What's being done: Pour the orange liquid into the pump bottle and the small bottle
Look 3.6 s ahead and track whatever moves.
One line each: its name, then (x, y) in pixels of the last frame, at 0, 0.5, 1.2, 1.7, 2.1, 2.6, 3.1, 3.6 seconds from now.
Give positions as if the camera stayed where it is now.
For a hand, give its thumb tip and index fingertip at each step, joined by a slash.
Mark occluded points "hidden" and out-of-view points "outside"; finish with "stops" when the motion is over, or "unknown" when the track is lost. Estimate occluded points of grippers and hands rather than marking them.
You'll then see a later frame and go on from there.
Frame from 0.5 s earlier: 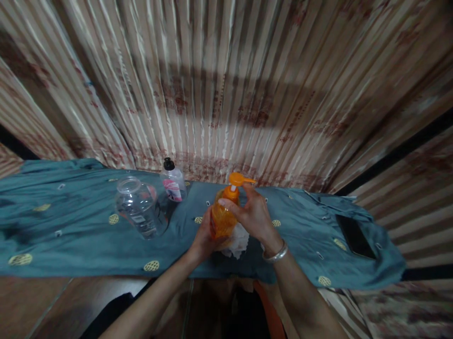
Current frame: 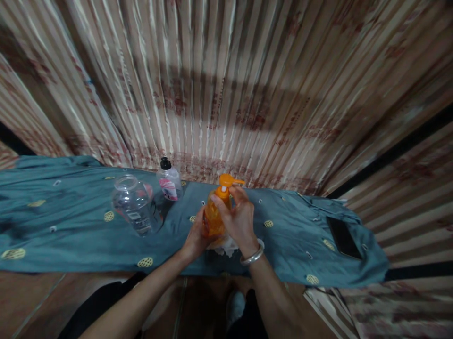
orange pump bottle: (217, 212) (216, 212) (194, 242) (182, 228) (189, 229) (188, 215) (188, 225) (173, 219)
white tissue: (226, 246) (226, 246) (226, 246) (211, 235) (204, 221) (186, 264) (207, 269) (183, 234)
right hand: (215, 194)/(219, 192) (206, 218)/(226, 196) (201, 232)/(205, 212) (214, 237)/(215, 233) (208, 222)/(204, 211) (201, 231)/(187, 232) (200, 230)/(197, 231) (185, 235)/(196, 212)

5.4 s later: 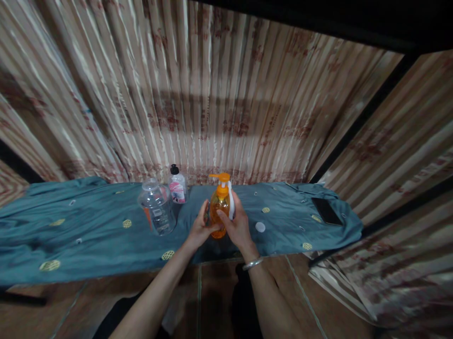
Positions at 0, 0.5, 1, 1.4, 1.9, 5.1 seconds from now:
orange pump bottle: (220, 208) (222, 203) (220, 206) (222, 208) (209, 202) (256, 182)
white tissue: (231, 202) (234, 194) (226, 219) (226, 227) (218, 233) (228, 213)
right hand: (220, 210)/(229, 190) (222, 214)/(236, 193) (228, 215)/(230, 204) (236, 209)/(220, 208) (225, 209)/(209, 218) (259, 195)/(261, 187)

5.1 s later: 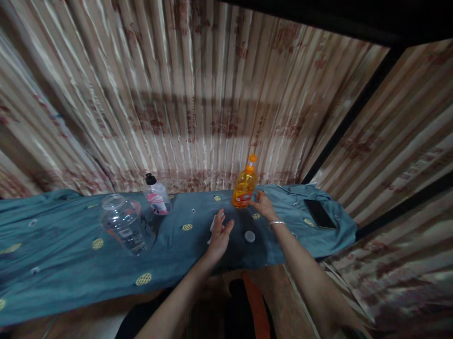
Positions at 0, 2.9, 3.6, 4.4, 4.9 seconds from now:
white tissue: (214, 225) (171, 263) (191, 246) (181, 238) (181, 238)
small clear bottle with pink label: (157, 198) (157, 198) (157, 198) (157, 200) (177, 230)
black bottle cap: (150, 179) (150, 179) (150, 179) (152, 182) (180, 206)
left hand: (232, 220)/(224, 210) (181, 243)/(184, 237) unknown
right hand: (249, 201)/(251, 192) (186, 250)/(184, 242) (211, 230)/(213, 227) (150, 200)/(158, 182) (170, 225)/(185, 215)

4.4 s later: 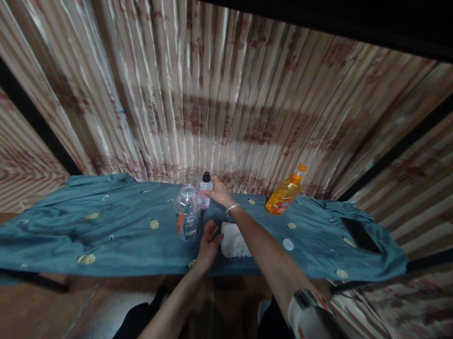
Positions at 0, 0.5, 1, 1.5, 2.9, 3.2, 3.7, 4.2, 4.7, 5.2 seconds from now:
small clear bottle with pink label: (205, 193) (230, 223) (244, 234) (248, 253) (244, 252) (243, 252) (243, 251) (243, 247) (239, 236) (244, 227)
black bottle cap: (206, 176) (239, 201) (258, 211) (262, 216) (259, 218) (258, 216) (271, 212) (274, 236) stops
left hand: (221, 233)/(214, 220) (234, 236)/(215, 210) (247, 251)/(233, 225) (256, 264)/(245, 234) (251, 264)/(241, 234) (250, 264)/(240, 233) (247, 264)/(238, 233) (248, 260)/(238, 232) (246, 251)/(233, 224) (237, 246)/(222, 221)
right hand: (201, 192)/(206, 177) (229, 216)/(237, 210) (253, 215)/(255, 215) (260, 220)/(256, 217) (255, 222)/(250, 218) (259, 221)/(252, 216) (268, 217)/(266, 212) (272, 239)/(269, 231) (260, 239)/(253, 229) (237, 253)/(237, 236)

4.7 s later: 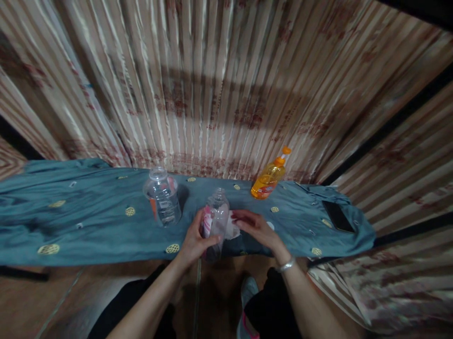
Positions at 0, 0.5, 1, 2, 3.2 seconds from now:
small clear bottle with pink label: (215, 221) (221, 212) (229, 207) (228, 210) (237, 203)
large clear plastic bottle: (163, 197) (163, 197) (163, 197) (165, 201) (207, 217)
left hand: (222, 236)/(212, 209) (212, 231)/(199, 207) (162, 218)/(138, 204) (182, 228)/(169, 215) (177, 230)/(192, 227)
right hand: (237, 223)/(233, 214) (214, 237)/(216, 221) (221, 222)/(225, 215) (223, 228)/(231, 204) (186, 237)/(196, 211)

